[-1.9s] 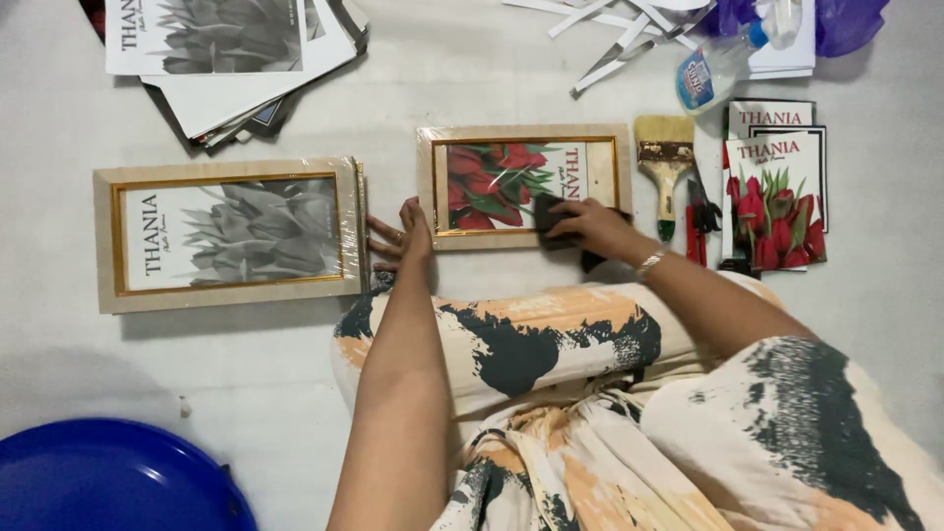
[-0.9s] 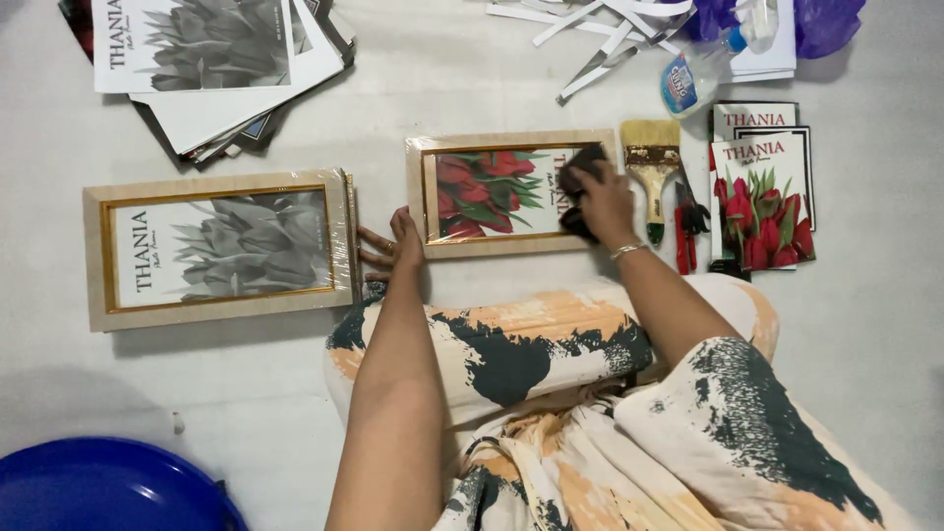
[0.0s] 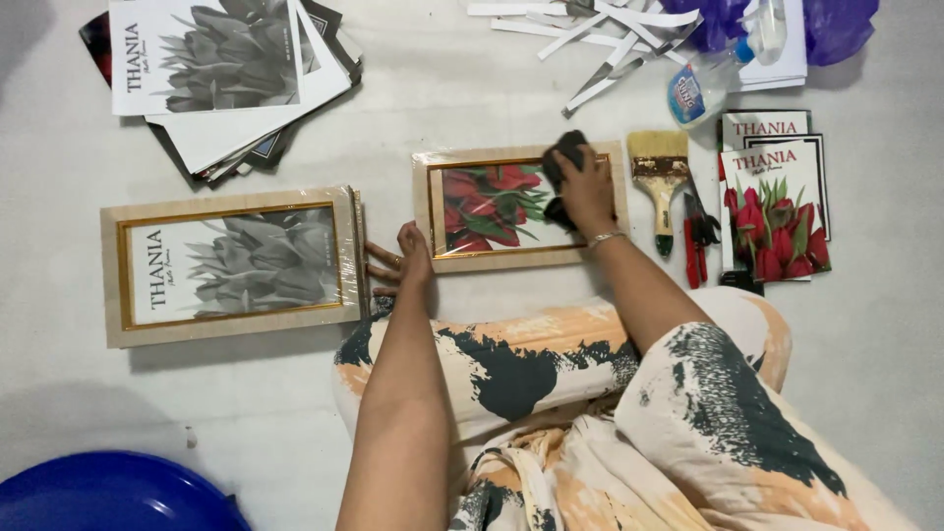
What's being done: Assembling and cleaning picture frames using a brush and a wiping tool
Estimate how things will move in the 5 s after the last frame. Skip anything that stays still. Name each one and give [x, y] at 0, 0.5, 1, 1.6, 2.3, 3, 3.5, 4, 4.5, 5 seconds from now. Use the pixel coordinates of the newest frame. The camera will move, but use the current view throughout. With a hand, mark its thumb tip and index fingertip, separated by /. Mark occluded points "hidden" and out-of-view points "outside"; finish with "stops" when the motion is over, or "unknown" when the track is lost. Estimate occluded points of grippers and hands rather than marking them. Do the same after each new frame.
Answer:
black wiping cloth: [566, 176] [490, 174] [441, 199] [408, 206] [504, 206] [575, 230] [412, 244] [587, 239] [430, 255] [421, 177]
left hand: [408, 219]/[412, 219] [411, 212]/[414, 215] [408, 216]/[392, 224] [428, 213]/[414, 182] [515, 208]/[522, 185] [592, 245]/[600, 218] [419, 267]/[418, 220] [601, 263]/[615, 246] [433, 264]/[448, 254] [424, 175]/[436, 162]
right hand: [565, 183]/[554, 152] [478, 184]/[476, 150] [591, 205]/[587, 189] [602, 186]/[596, 180] [621, 175]/[614, 170] [620, 175]/[612, 171] [612, 174]/[607, 170] [611, 177]/[604, 172] [604, 182]/[598, 178] [595, 188]/[589, 183]

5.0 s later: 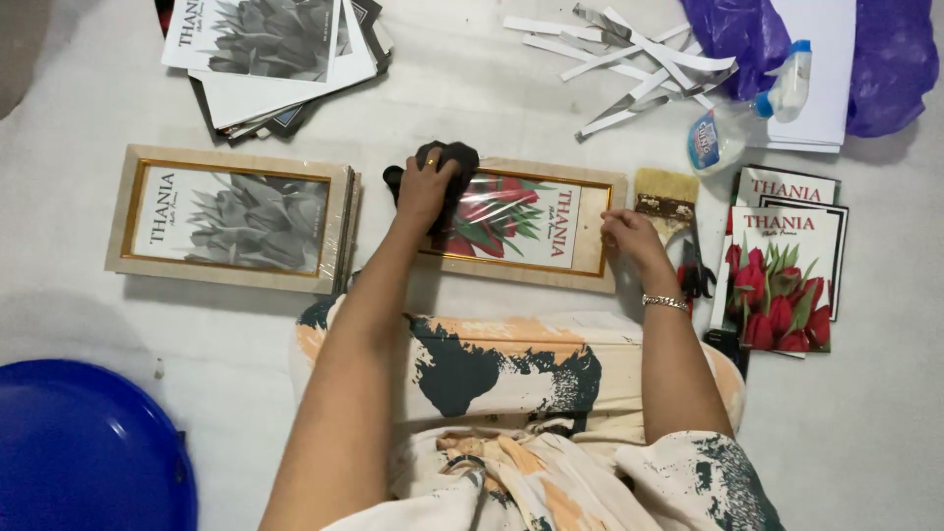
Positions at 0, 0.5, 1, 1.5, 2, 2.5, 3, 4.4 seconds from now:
black wiping cloth: [440, 180] [468, 226] [502, 251] [526, 184] [525, 253] [551, 220] [561, 227] [565, 270]
left hand: [443, 178]/[455, 169] [460, 239]/[483, 218] [504, 261]/[516, 253] [538, 183]/[549, 168] [535, 272]/[547, 256] [557, 236]/[572, 214] [567, 231]/[586, 221] [568, 284]/[598, 267]
right hand: [604, 221]/[602, 217] [596, 224]/[593, 219] [596, 224]/[590, 220] [622, 214]/[621, 203] [655, 202]/[666, 168] [667, 188]/[670, 167] [639, 207]/[645, 181] [654, 201]/[649, 194]

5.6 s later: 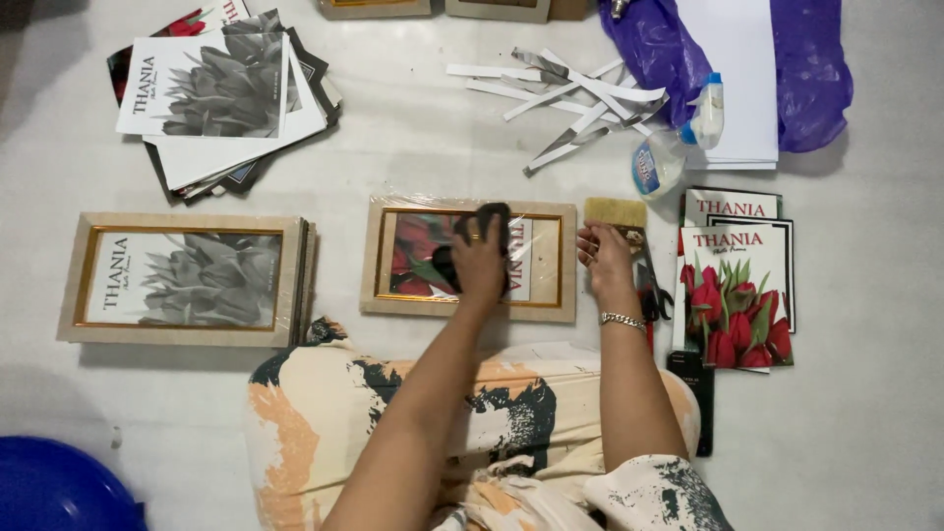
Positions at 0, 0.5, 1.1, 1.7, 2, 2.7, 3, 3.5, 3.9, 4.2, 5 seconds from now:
black wiping cloth: [476, 245] [441, 252] [526, 275] [375, 262] [470, 272] [382, 274] [492, 288] [457, 292] [408, 292] [368, 291] [536, 249]
left hand: [492, 246]/[498, 218] [446, 246]/[463, 221] [546, 281]/[554, 253] [381, 260]/[389, 230] [490, 278]/[480, 242] [385, 281]/[390, 249] [512, 303]/[513, 266] [463, 307]/[481, 280] [413, 296]/[425, 287] [371, 294]/[386, 283] [549, 251]/[571, 235]

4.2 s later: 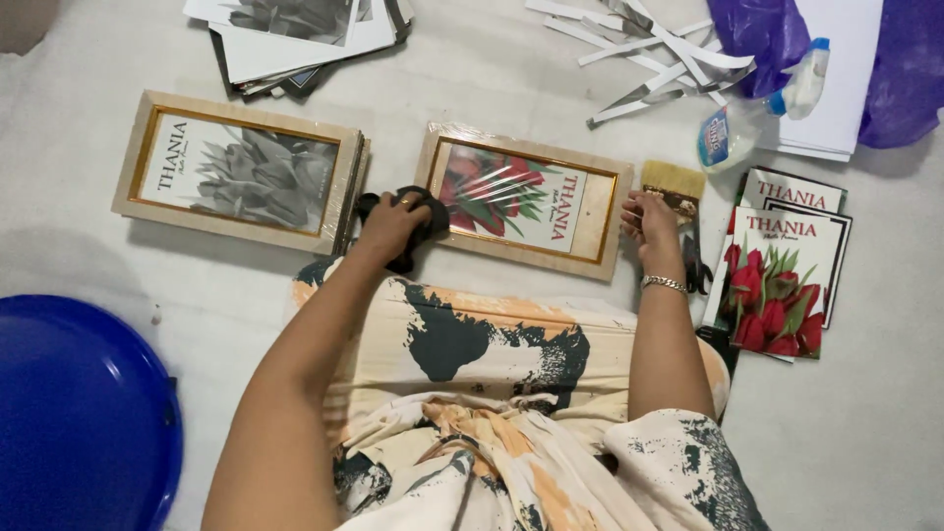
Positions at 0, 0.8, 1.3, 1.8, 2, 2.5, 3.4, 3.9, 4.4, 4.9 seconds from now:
black wiping cloth: [409, 223] [582, 213] [545, 255] [557, 183] [530, 237] [530, 181] [496, 167] [453, 228] [447, 213] [449, 173]
left hand: [411, 226]/[427, 218] [595, 217]/[622, 203] [548, 271]/[570, 250] [563, 202]/[583, 164] [531, 255]/[555, 225] [534, 192]/[551, 159] [506, 172]/[518, 144] [452, 249]/[471, 211] [446, 229]/[458, 191] [451, 179]/[460, 143]

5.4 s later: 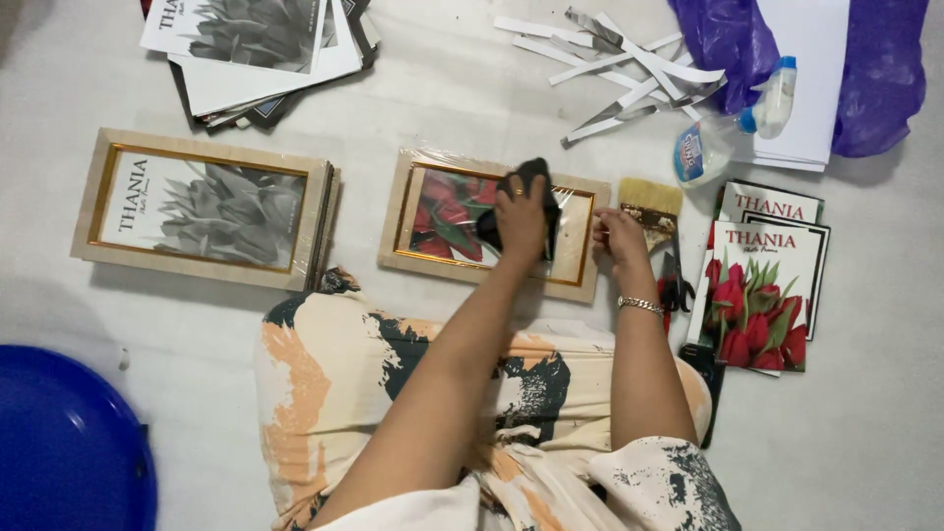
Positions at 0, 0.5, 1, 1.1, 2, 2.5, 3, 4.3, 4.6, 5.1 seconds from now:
black wiping cloth: [524, 209] [500, 220] [480, 228] [536, 246] [444, 258] [582, 285] [396, 257] [521, 281] [534, 210] [480, 276]
left hand: [533, 206]/[541, 179] [509, 231]/[519, 191] [489, 225]/[491, 199] [547, 240]/[557, 221] [452, 281]/[459, 246] [595, 291]/[612, 286] [395, 267]/[415, 255] [524, 304]/[550, 276] [545, 212]/[565, 188] [486, 293]/[506, 263]
right hand: [605, 216]/[597, 212] [618, 214]/[612, 212] [614, 209]/[608, 206] [616, 208]/[611, 206] [614, 208]/[608, 205] [621, 208]/[615, 206] [619, 206]/[612, 203] [617, 212]/[609, 209] stops

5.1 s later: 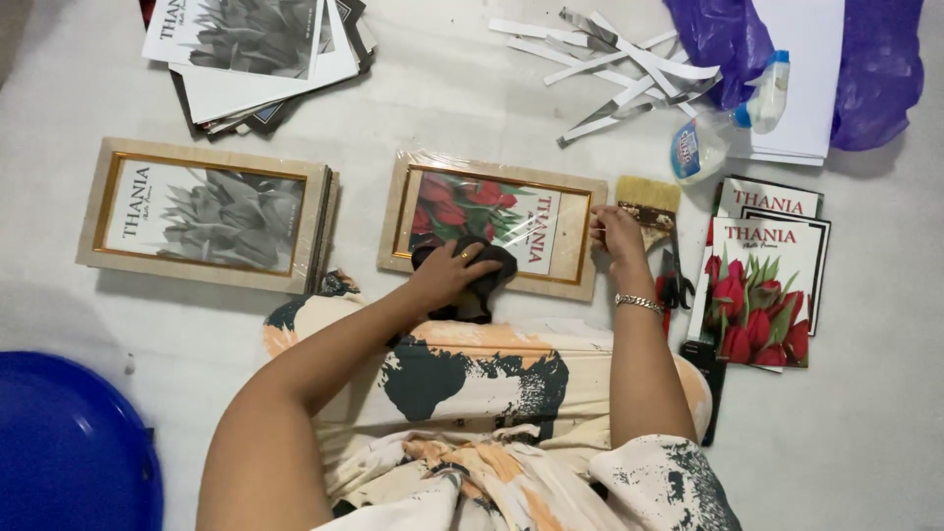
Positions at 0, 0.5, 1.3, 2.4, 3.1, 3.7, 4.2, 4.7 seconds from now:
black wiping cloth: [469, 274] [489, 190] [454, 184] [413, 212] [427, 186] [570, 211] [474, 208] [535, 242]
left hand: [476, 292]/[495, 261] [505, 198]/[510, 157] [457, 182]/[465, 146] [411, 223]/[421, 179] [432, 186]/[441, 150] [584, 211]/[599, 184] [484, 226]/[491, 176] [546, 238]/[556, 211]
right hand: [602, 212]/[596, 208] [605, 209]/[601, 207] [605, 213]/[600, 211] [601, 213]/[598, 212] [601, 211]/[594, 210] [601, 209]/[597, 207] [628, 200]/[621, 197] [625, 201]/[619, 198]

